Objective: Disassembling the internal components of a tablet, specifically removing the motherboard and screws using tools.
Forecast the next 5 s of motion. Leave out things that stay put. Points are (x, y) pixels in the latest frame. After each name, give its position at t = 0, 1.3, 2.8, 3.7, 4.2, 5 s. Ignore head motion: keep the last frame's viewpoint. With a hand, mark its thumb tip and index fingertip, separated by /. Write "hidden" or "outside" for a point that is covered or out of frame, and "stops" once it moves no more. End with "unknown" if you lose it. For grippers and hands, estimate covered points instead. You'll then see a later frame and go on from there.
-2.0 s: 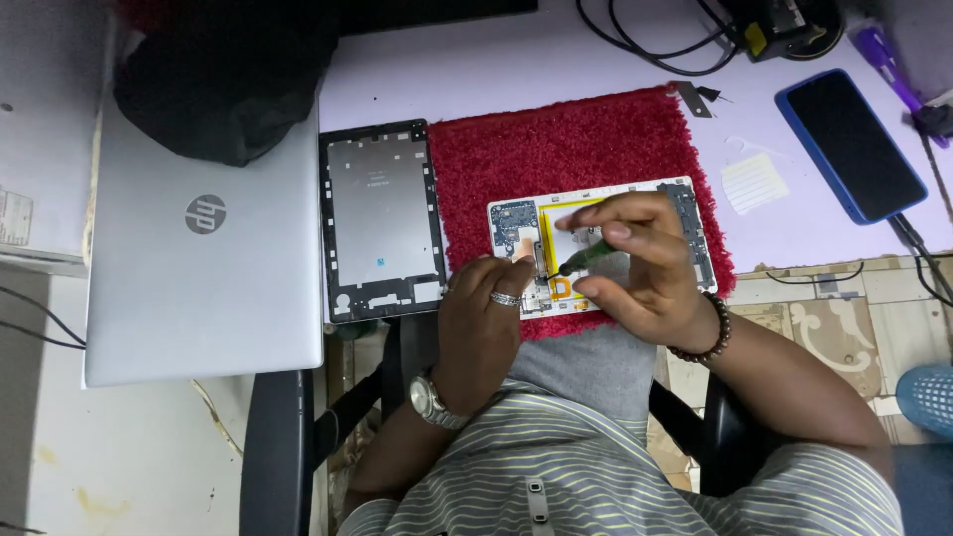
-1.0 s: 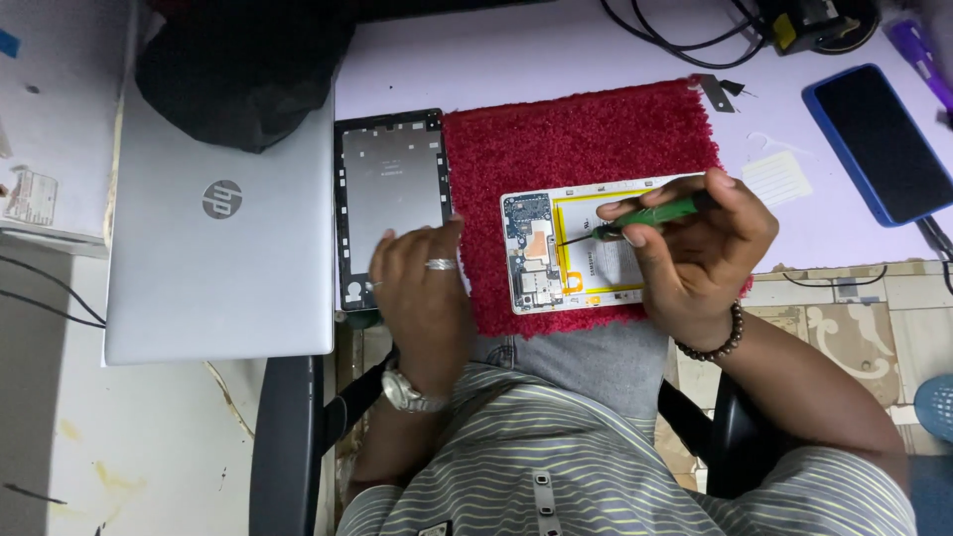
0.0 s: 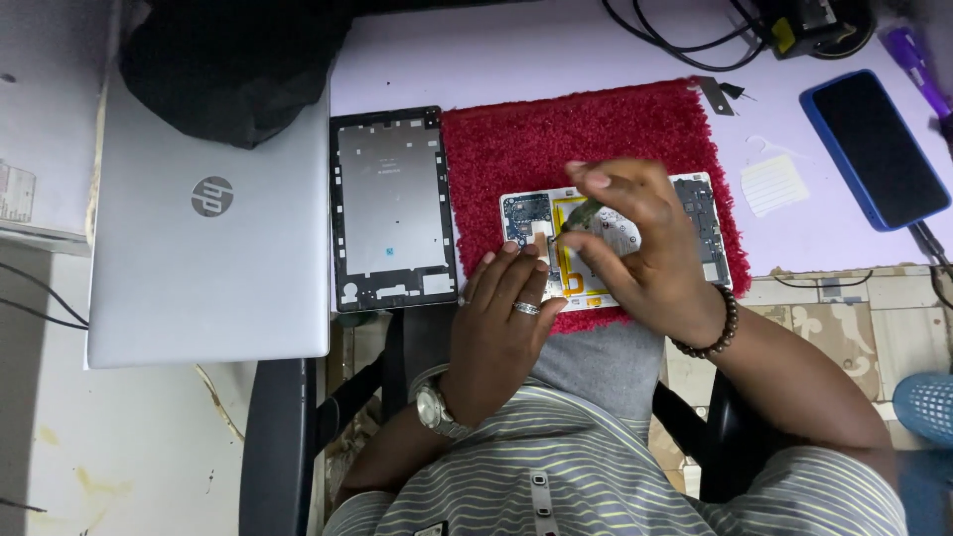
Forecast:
green-handled screwdriver: (581, 219) (588, 210) (586, 213) (613, 213) (634, 193) (624, 186)
left hand: (568, 302)/(546, 266) (561, 297)/(547, 265) (544, 298)/(544, 268) (550, 289)/(541, 261) (465, 247)/(478, 232) (563, 296)/(541, 247)
right hand: (565, 231)/(585, 173) (601, 218)/(602, 185) (602, 220)/(595, 187) (628, 216)/(667, 167) (650, 188)/(699, 145) (622, 184)/(667, 136)

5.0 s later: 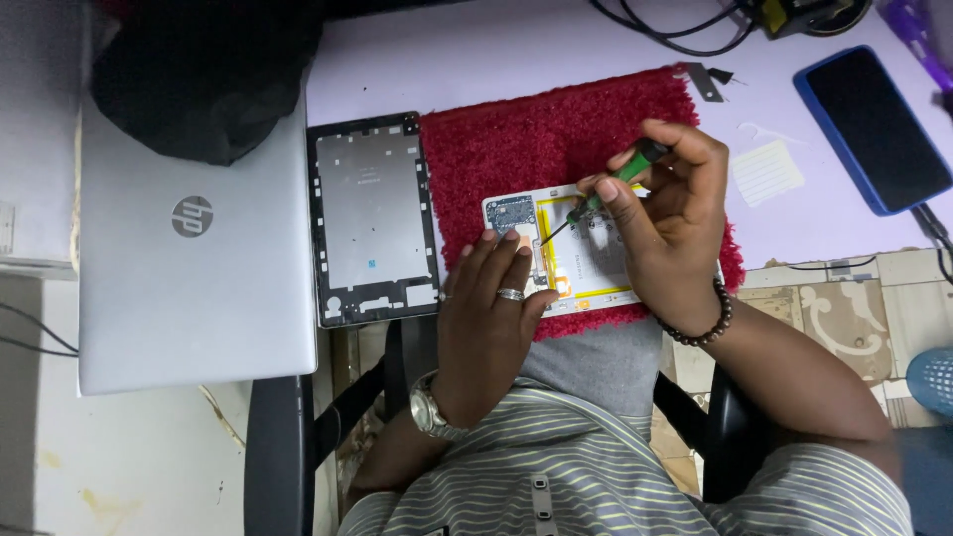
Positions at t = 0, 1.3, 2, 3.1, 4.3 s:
green-handled screwdriver: (608, 186) (611, 233) (610, 230) (597, 270) (549, 283)
left hand: (555, 298)/(529, 250) (557, 312)/(521, 252) (514, 254)/(532, 233) (521, 318)/(517, 315) (523, 320)/(513, 315)
right hand: (606, 184)/(649, 133) (621, 247)/(621, 225) (623, 243)/(624, 220) (605, 280)/(626, 238) (570, 293)/(591, 280)

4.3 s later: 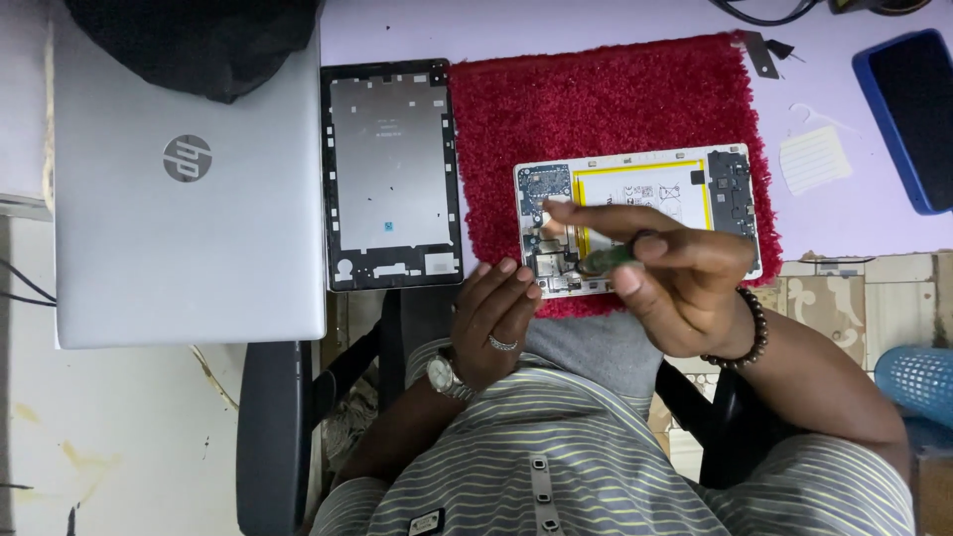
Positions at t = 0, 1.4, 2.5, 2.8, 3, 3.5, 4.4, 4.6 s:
green-handled screwdriver: (605, 261) (617, 269) (631, 263) (640, 263) (660, 270) (653, 259) (612, 297) (593, 309)
left hand: (544, 295)/(537, 290) (534, 293)/(526, 297) (532, 292)/(526, 298) (535, 336)/(528, 298) (575, 303)/(550, 276) (403, 222)/(404, 204) (578, 307)/(559, 264) (576, 303)/(559, 261)
right hand: (626, 272)/(656, 260) (631, 275)/(640, 272) (641, 273)/(694, 254) (657, 274)/(723, 250) (680, 280)/(752, 264) (664, 266)/(732, 252) (621, 318)/(619, 318) (598, 366)/(616, 332)

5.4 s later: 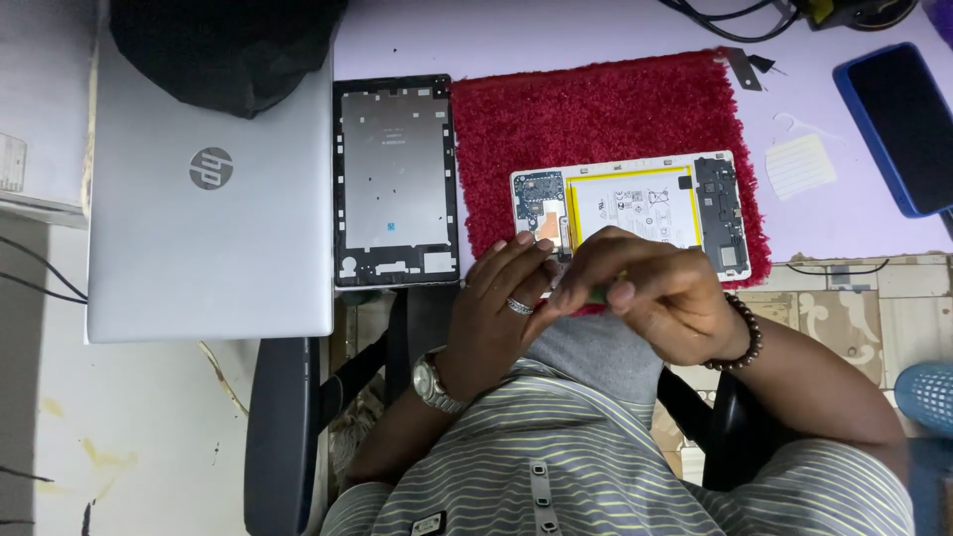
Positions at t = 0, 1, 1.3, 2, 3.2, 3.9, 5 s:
green-handled screwdriver: (599, 293) (597, 303) (599, 299) (598, 306) (632, 239) (588, 228) (559, 230)
left hand: (570, 303)/(556, 266) (575, 309)/(556, 266) (573, 306)/(555, 264) (547, 312)/(533, 300) (476, 265)/(472, 268) (566, 313)/(515, 266) (533, 304)/(531, 307)
right hand: (614, 298)/(617, 307) (612, 360)/(633, 313) (615, 357)/(634, 308) (617, 322)/(622, 324) (646, 241)/(711, 214) (601, 232)/(645, 207) (567, 235)/(584, 209)

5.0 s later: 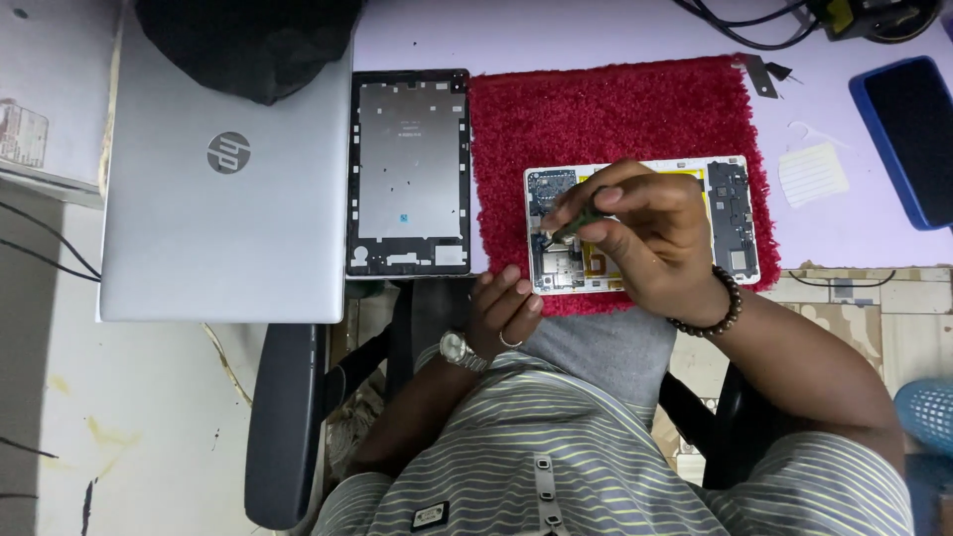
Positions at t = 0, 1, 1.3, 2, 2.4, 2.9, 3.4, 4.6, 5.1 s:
green-handled screwdriver: (581, 222) (582, 235) (588, 234) (585, 236) (593, 228) (594, 223) (613, 216) (655, 187) (676, 207)
left hand: (543, 300)/(542, 303) (534, 303)/(538, 303) (536, 303)/(540, 305) (534, 299)/(538, 301) (533, 294)/(537, 298) (533, 291)/(537, 296) (540, 285)/(532, 305) (431, 217)/(432, 211) (583, 319)/(547, 253)
right hand: (588, 228)/(607, 202) (604, 246)/(600, 232) (610, 244)/(614, 227) (608, 226)/(625, 205) (605, 230)/(628, 208) (610, 214)/(642, 189) (625, 225)/(666, 194) (655, 172)/(719, 137) (648, 200)/(747, 152)

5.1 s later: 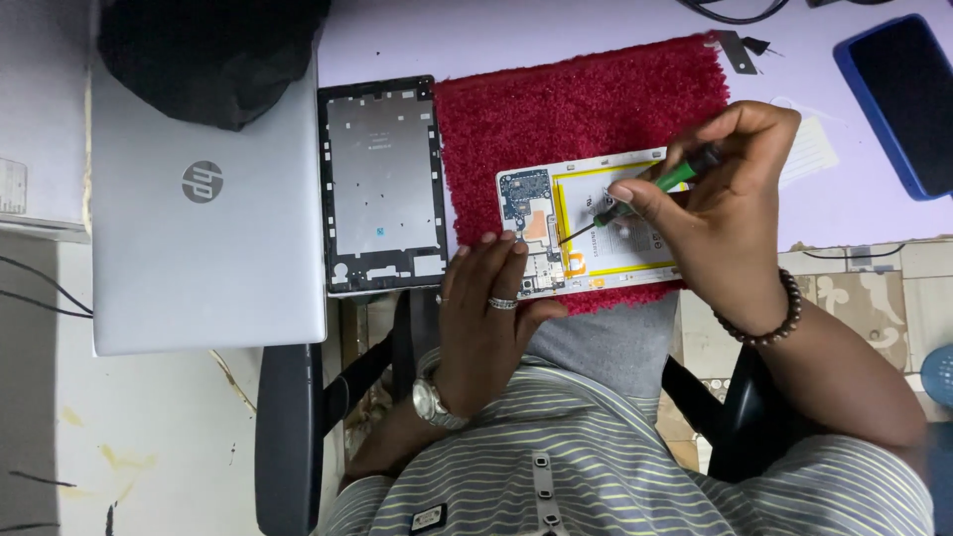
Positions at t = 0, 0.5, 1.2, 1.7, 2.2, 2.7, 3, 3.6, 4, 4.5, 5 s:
green-handled screwdriver: (643, 195) (642, 211) (631, 222) (624, 237) (624, 241) (632, 236) (644, 227) (693, 175) (562, 191) (543, 200) (533, 215)
small metal shield plate: (539, 265) (539, 265) (539, 265) (539, 265) (539, 262) (543, 264) (519, 252) (401, 234) stops
left hand: (564, 315)/(522, 251) (566, 303)/(518, 253) (567, 303)/(517, 254) (564, 296)/(477, 253) (571, 289)/(480, 255) (565, 287)/(502, 261) (518, 264)/(514, 254) (413, 258)/(424, 239) (528, 299)/(501, 261) (554, 305)/(522, 266) (554, 308)/(512, 252)
right hand: (615, 190)/(710, 133) (653, 217)/(657, 210) (649, 222)/(623, 213) (645, 242)/(621, 228) (643, 242)/(624, 229) (648, 250)/(630, 228) (671, 244)/(655, 212) (709, 178)/(749, 121) (545, 203)/(622, 146) (536, 215)/(578, 182) (555, 215)/(560, 208)

